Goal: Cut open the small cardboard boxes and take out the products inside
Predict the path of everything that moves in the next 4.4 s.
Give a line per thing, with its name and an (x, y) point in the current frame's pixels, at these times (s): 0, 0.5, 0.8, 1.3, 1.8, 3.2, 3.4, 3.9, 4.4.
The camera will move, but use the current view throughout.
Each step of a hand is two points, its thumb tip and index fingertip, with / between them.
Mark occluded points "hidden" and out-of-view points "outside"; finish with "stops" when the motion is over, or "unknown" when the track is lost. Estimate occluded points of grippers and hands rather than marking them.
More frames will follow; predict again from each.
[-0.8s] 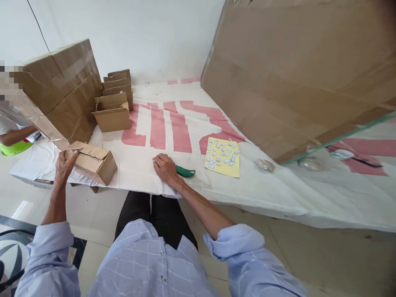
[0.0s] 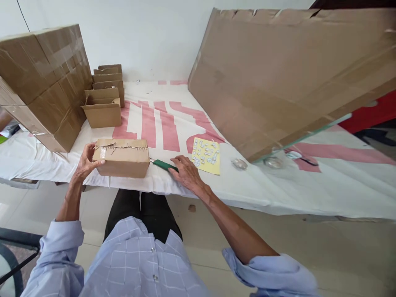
small cardboard box: (123, 158) (128, 159) (129, 160) (129, 161) (129, 162) stops
green utility knife: (165, 166) (167, 162) (172, 144) (154, 153) (154, 149) hidden (187, 135) (166, 166) (168, 169)
left hand: (106, 161)/(99, 145) (114, 167)/(106, 148) (114, 169)/(107, 149) (115, 171)/(108, 153) (116, 173)/(109, 155) (118, 177)/(111, 157) (117, 175)/(109, 156) (112, 167)/(111, 155) (113, 167)/(111, 154)
right hand: (169, 168)/(167, 163) (173, 162)/(172, 164) (182, 144)/(182, 154) (160, 152)/(164, 158) (159, 150)/(161, 154) unknown

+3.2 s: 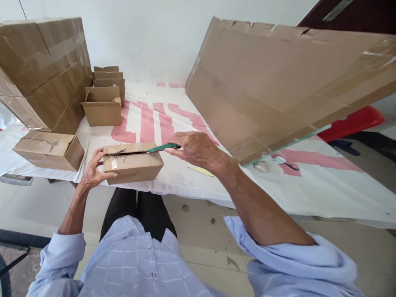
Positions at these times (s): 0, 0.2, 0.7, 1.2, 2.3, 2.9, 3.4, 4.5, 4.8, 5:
green utility knife: hidden (192, 135) (166, 166) (169, 168) stops
left hand: (118, 175)/(111, 155) (117, 174)/(109, 154) (113, 166)/(111, 153) (113, 165)/(111, 153) (116, 167)/(110, 149) (116, 166)/(111, 154) (117, 166)/(111, 154) (117, 170)/(113, 153) stops

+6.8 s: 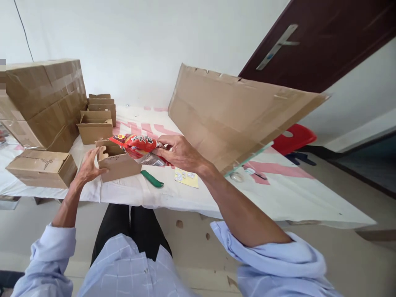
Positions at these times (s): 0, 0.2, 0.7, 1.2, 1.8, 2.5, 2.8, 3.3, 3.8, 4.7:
small cardboard box: (119, 162) (125, 160) (125, 160) (125, 160) (125, 160) (125, 160) (125, 160) (120, 167) (126, 158) (118, 152)
red snack packet: (139, 148) (140, 154) (139, 175) (142, 178) (137, 186) (140, 182) (136, 153) (110, 159) (91, 132) (102, 137)
left hand: (109, 168)/(101, 148) (108, 165)/(102, 148) (129, 178)/(122, 177) (130, 181)/(126, 177) (127, 189)/(121, 187) (129, 185)/(124, 184) (118, 162)/(116, 159) (101, 168)/(97, 164) (89, 140)/(84, 137) (92, 161)/(90, 163)
right hand: (151, 150)/(158, 155) (152, 159)/(158, 164) (175, 173)/(148, 174) (155, 179)/(150, 176) (148, 184)/(145, 183) (155, 180)/(153, 179) (156, 154)/(154, 153) (138, 163)/(140, 153) (134, 158)/(137, 152) (129, 158)/(129, 157)

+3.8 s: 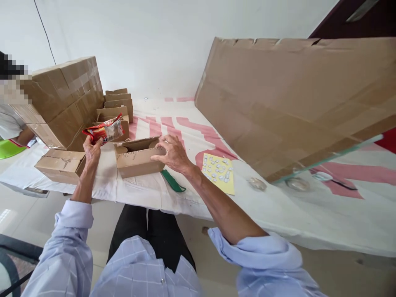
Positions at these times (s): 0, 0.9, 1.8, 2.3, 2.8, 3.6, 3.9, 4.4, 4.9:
small cardboard box: (140, 158) (132, 152) (116, 132) (121, 119) (120, 123) stops
green utility knife: (173, 181) (173, 181) (170, 173) stops
red snack packet: (105, 130) (116, 135) hidden hidden hidden hidden hidden hidden hidden
left hand: (104, 138)/(99, 136) (106, 160)/(105, 162) (124, 136)/(120, 145) (130, 130)/(124, 132) (134, 145)/(130, 142) (138, 179)/(140, 173) stops
right hand: (151, 157)/(154, 150) (145, 157)/(145, 155) (170, 178)/(166, 175) (171, 181)/(166, 177) (169, 180)/(165, 175) (167, 177)/(164, 171) stops

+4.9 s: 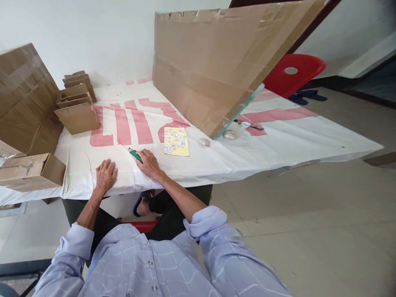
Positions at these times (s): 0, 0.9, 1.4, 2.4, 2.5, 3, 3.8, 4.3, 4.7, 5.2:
small taped cardboard box: (31, 172) (31, 172) (63, 176) (106, 169) (106, 169) (111, 171) (112, 173) (112, 177) (111, 179) (113, 183)
left hand: (115, 169)/(115, 164) (102, 179)/(104, 173) (57, 174)/(52, 171) (82, 170)/(78, 169) (83, 168)/(78, 167) (85, 169)/(84, 167) (86, 173)/(83, 172) (84, 180)/(82, 176) (85, 184)/(82, 178) (85, 189)/(83, 183)
right hand: (138, 160)/(135, 155) (142, 164)/(140, 160) (144, 164)/(141, 159) (145, 162)/(142, 158) (145, 161)/(142, 157) (133, 158)/(130, 152) (133, 158)/(129, 150) (135, 165)/(132, 153) (136, 169)/(134, 156) (136, 170)/(132, 157)

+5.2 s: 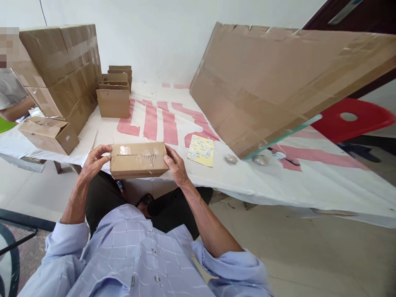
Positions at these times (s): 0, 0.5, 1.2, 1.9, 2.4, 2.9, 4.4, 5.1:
green utility knife: hidden hidden hidden hidden (158, 146) (138, 149) (199, 129) hidden
small taped cardboard box: (139, 160) (140, 159) (139, 160) (142, 161) (138, 156) (135, 159) (145, 157) (140, 151)
left hand: (112, 158)/(110, 153) (112, 156)/(110, 151) (116, 159)/(114, 155) (116, 164)/(116, 158) (113, 157)/(115, 150) (114, 160)/(116, 152) (118, 156)/(123, 146) (118, 154)/(119, 138)
right hand: (165, 155)/(160, 145) (169, 147)/(158, 144) (164, 150)/(158, 141) (169, 152)/(166, 150) (157, 149)/(155, 150) (139, 149)/(139, 150) (197, 132)/(195, 133) (165, 138)/(158, 138)

